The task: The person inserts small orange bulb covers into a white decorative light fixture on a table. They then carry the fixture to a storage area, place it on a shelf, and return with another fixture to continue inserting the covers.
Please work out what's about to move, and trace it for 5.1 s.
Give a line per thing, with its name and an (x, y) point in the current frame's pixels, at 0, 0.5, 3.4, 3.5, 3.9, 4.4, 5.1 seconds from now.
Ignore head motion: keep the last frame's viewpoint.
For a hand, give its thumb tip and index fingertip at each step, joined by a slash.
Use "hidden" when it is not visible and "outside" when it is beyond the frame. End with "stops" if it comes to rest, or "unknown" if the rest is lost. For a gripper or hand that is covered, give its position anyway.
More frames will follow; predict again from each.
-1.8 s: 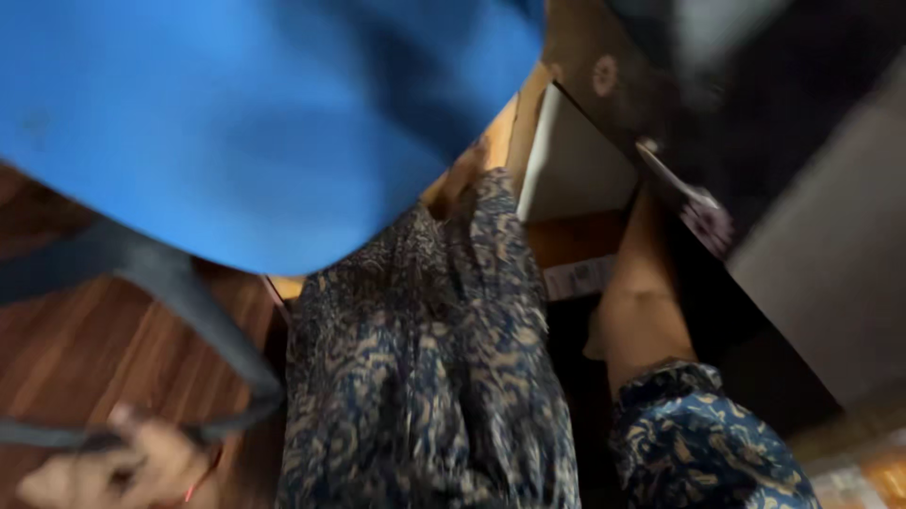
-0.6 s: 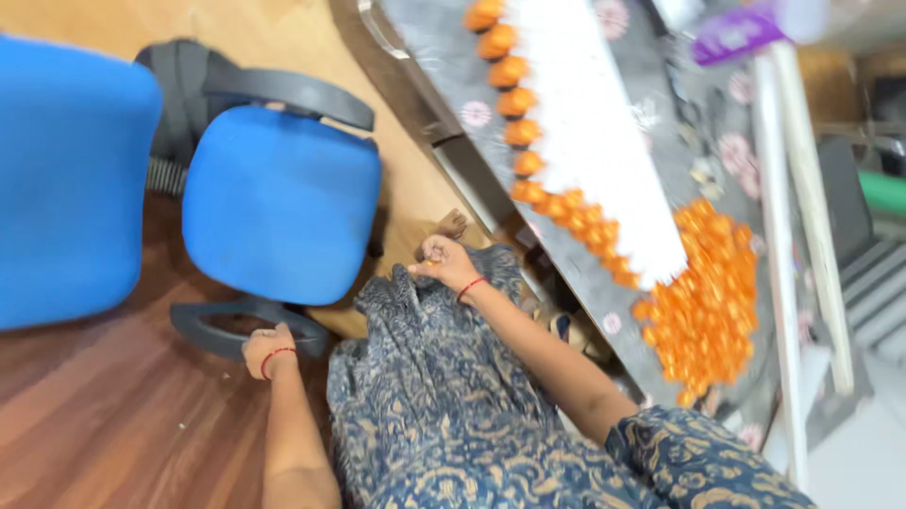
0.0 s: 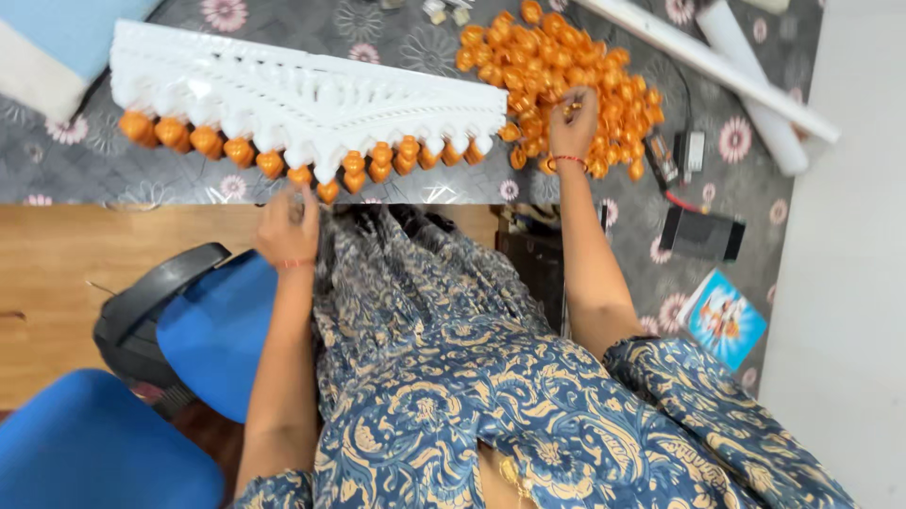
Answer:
stack of white decorative panels: (311, 102) (311, 102) (323, 133) (324, 132) (326, 130) (335, 135) (350, 137)
handful of orange bulb covers: (379, 156) (379, 156) (379, 156) (379, 156) (370, 172) (376, 176) (386, 177)
small orange bulb cover: (571, 107) (550, 142) hidden hidden hidden hidden hidden
left hand: (306, 179)/(299, 182) (366, 104)/(339, 35) (287, 75)/(271, 94) (292, 84)/(276, 93) (316, 111)/(301, 79) (357, 150)/(343, 83) (370, 151)/(356, 88)
right hand: (552, 91)/(563, 81) (532, 118)/(550, 115) unknown

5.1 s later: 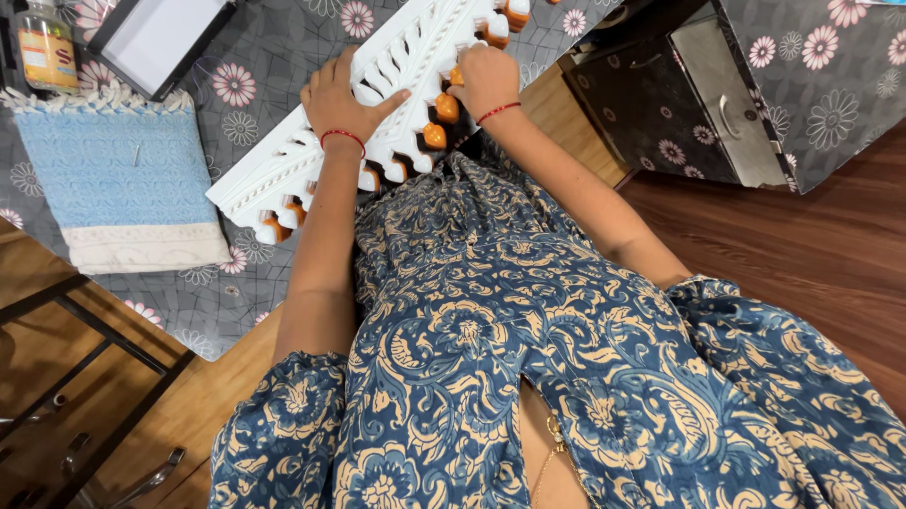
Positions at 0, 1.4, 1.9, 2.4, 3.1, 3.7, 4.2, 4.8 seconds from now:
stack of white decorative panels: (385, 96) (348, 90) (356, 87) (358, 80) (362, 85) (363, 83) (359, 82) (359, 92)
handful of orange bulb covers: (447, 105) (403, 122) (452, 112) hidden hidden (413, 132) (415, 131) (465, 126)
left hand: (413, 93)/(353, 42) (372, 88)/(312, 38) (380, 84)/(321, 37) (382, 80)/(323, 31) (386, 86)/(328, 40) (388, 85)/(329, 38) (386, 84)/(327, 39) (381, 93)/(324, 49)
right hand: (442, 88)/(463, 62) (397, 112)/(407, 98) (438, 111)/(444, 101) (390, 134)/(400, 116) (395, 128)/(404, 124) (395, 140)/(413, 124) (397, 123)/(422, 115) (450, 115)/(456, 113)

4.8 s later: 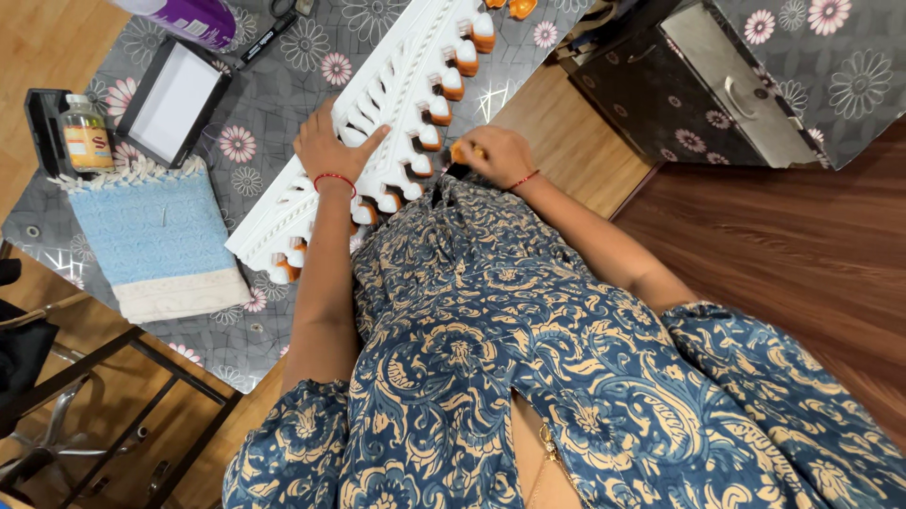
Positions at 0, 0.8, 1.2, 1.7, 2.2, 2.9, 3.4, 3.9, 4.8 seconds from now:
stack of white decorative panels: (371, 130) (369, 124) (363, 127) (361, 125) (363, 127) (197, 270) (176, 351) (185, 307) (172, 306)
handful of orange bulb covers: (464, 151) (513, 38) outside outside outside hidden hidden hidden hidden
left hand: (391, 128)/(336, 96) (391, 141)/(339, 109) (383, 134)/(336, 111) (380, 131)/(328, 102) (371, 97)/(338, 101) (185, 239)/(183, 261) (134, 324)/(159, 339) (165, 300)/(175, 320) (398, 200)/(321, 123)

